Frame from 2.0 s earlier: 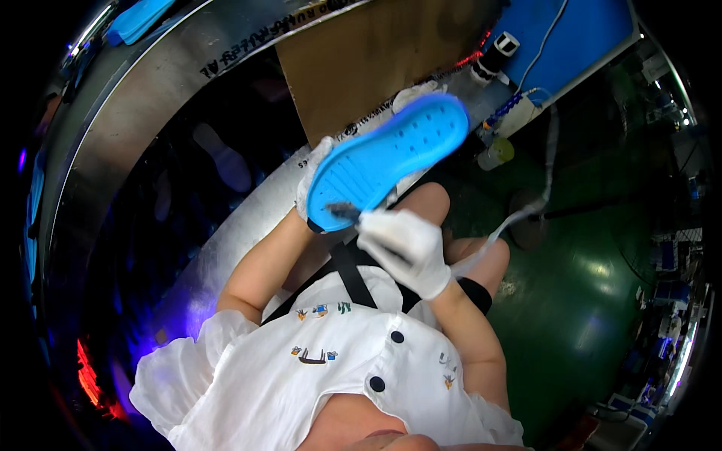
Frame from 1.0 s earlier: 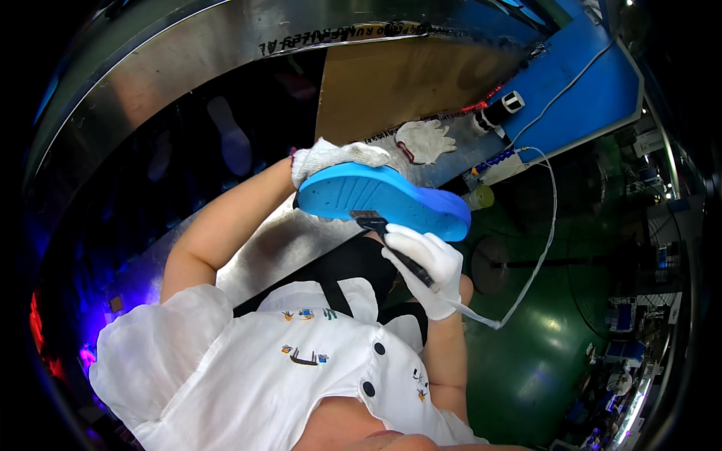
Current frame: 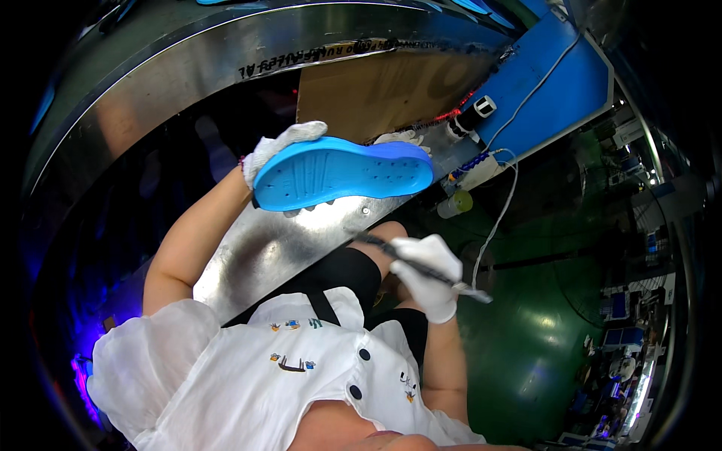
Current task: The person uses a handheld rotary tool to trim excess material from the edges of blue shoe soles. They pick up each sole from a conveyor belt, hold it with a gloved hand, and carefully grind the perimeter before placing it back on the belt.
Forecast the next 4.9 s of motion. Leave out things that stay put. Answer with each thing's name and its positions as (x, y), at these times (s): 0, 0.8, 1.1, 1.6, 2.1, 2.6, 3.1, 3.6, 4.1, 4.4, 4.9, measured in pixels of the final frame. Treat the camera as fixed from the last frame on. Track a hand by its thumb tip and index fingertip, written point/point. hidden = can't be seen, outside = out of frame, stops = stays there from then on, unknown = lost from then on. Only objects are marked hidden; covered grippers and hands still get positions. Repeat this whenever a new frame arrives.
black handheld brush tool with hose: (412, 263) (377, 221) (362, 210) (353, 189) (348, 193) (361, 215) (401, 233) (394, 212) (379, 249) (379, 237) (345, 266)
blue shoe sole: (342, 173) (134, 17) (141, 14) stops
blue shoe sole: hidden hidden hidden hidden hidden hidden hidden (346, 206) (353, 204) (363, 189) (359, 179)
left hand: (318, 119)/(340, 165) (79, 68)/(179, 23) unknown
right hand: (392, 266)/(398, 251) (365, 231)/(376, 208) (351, 216)/(359, 198) (341, 191)/(346, 183) (340, 199)/(345, 187) (354, 219)/(358, 208) (398, 233)/(398, 226) (394, 210)/(396, 208) (361, 243)/(369, 239) (361, 234)/(368, 224) (343, 261)/(349, 256)

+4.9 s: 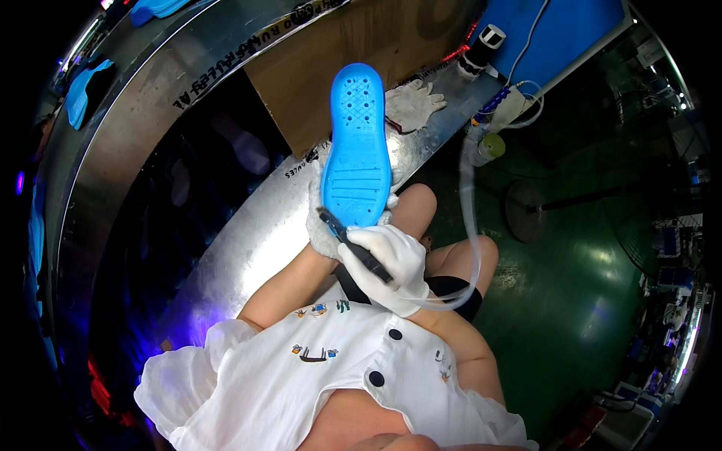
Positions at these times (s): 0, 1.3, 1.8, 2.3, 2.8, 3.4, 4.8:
black handheld brush tool with hose: (355, 248) (386, 256) (405, 256) (384, 229) (406, 221) (397, 221) (410, 205)
blue shoe sole: (358, 147) (385, 193) (365, 182) (366, 144) hidden hidden hidden
left hand: (311, 164)/(380, 162) (373, 161)/(380, 180) (336, 149)/(357, 152) (312, 147)/(368, 142) unknown
right hand: (354, 242)/(356, 236) (396, 263)/(384, 252) (420, 257)/(403, 242) (375, 220)/(377, 208) (409, 233)/(419, 209) (391, 231)/(395, 211) (408, 208)/(407, 195)

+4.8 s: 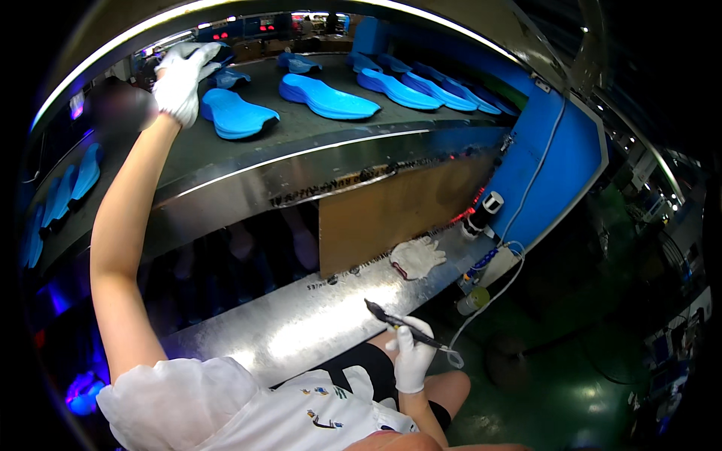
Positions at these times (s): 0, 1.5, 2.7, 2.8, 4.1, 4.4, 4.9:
black handheld brush tool with hose: (404, 327) (386, 338) (385, 337) (371, 346) (377, 357) (378, 363) (444, 298)
blue shoe sole: hidden (377, 304) (369, 282) (368, 283) (384, 318) (376, 309) (392, 319)
left hand: (211, 51)/(209, 48) (340, 300)/(384, 312) (326, 283)/(377, 291) (328, 282)/(378, 291) (383, 285)/(393, 295) (380, 279)/(387, 280) (411, 297)/(416, 298)
right hand: (402, 328)/(403, 320) (374, 328)/(378, 321) (371, 337)/(376, 331) (366, 341)/(370, 336) (377, 366)/(375, 356) (384, 370)/(378, 357) (434, 302)/(443, 288)

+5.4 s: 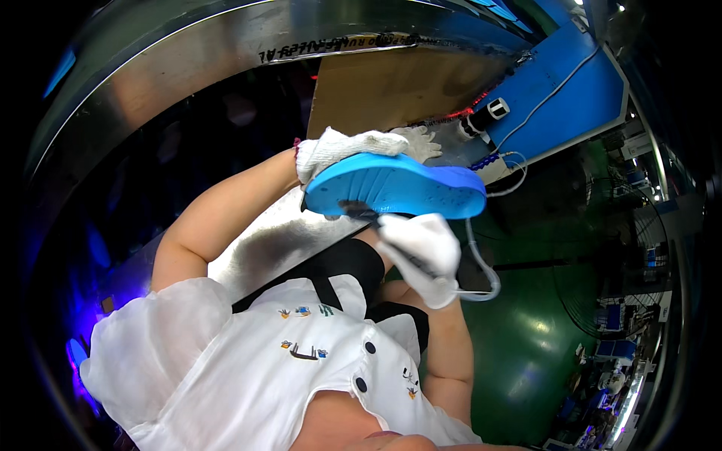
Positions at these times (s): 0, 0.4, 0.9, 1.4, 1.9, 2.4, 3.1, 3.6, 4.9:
black handheld brush tool with hose: (393, 242) (385, 262) (423, 234) (406, 239) (398, 235) (391, 238) (423, 231) (398, 209) (346, 250)
blue shoe sole: (395, 188) (386, 196) (371, 171) outside outside stops
blue shoe sole: hidden hidden hidden hidden hidden hidden (128, 39) (338, 199) (367, 169)
left hand: (384, 153)/(392, 167) (401, 154)/(401, 160) (362, 123)/(360, 141) outside outside outside (142, 141)/(126, 157) (322, 241)/(314, 226) (321, 180)/(378, 197)
right hand: (382, 251)/(390, 235) (371, 263)/(373, 250) (414, 241)/(419, 228) (392, 247)/(404, 230) (388, 240)/(396, 226) (380, 244)/(388, 229) (417, 230)/(418, 221) (395, 208)/(399, 205) (343, 247)/(346, 235)

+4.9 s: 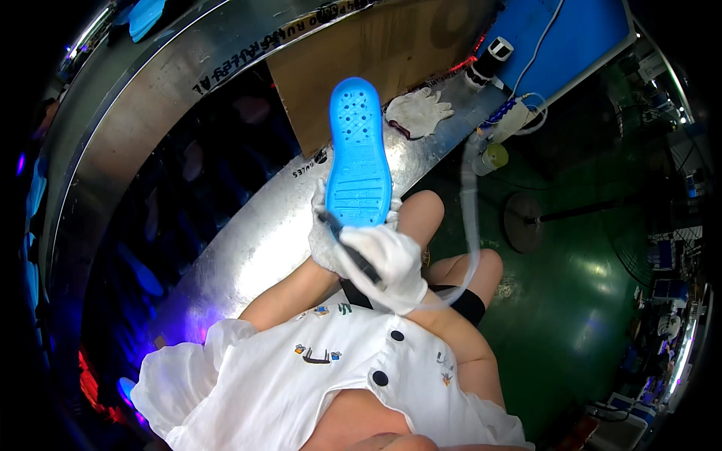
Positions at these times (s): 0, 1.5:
black handheld brush tool with hose: (352, 250) (411, 242)
blue shoe sole: (359, 156) (391, 190)
left hand: (317, 179)/(382, 180) (362, 151)/(378, 156)
right hand: (350, 247)/(348, 235) (408, 248)/(405, 232)

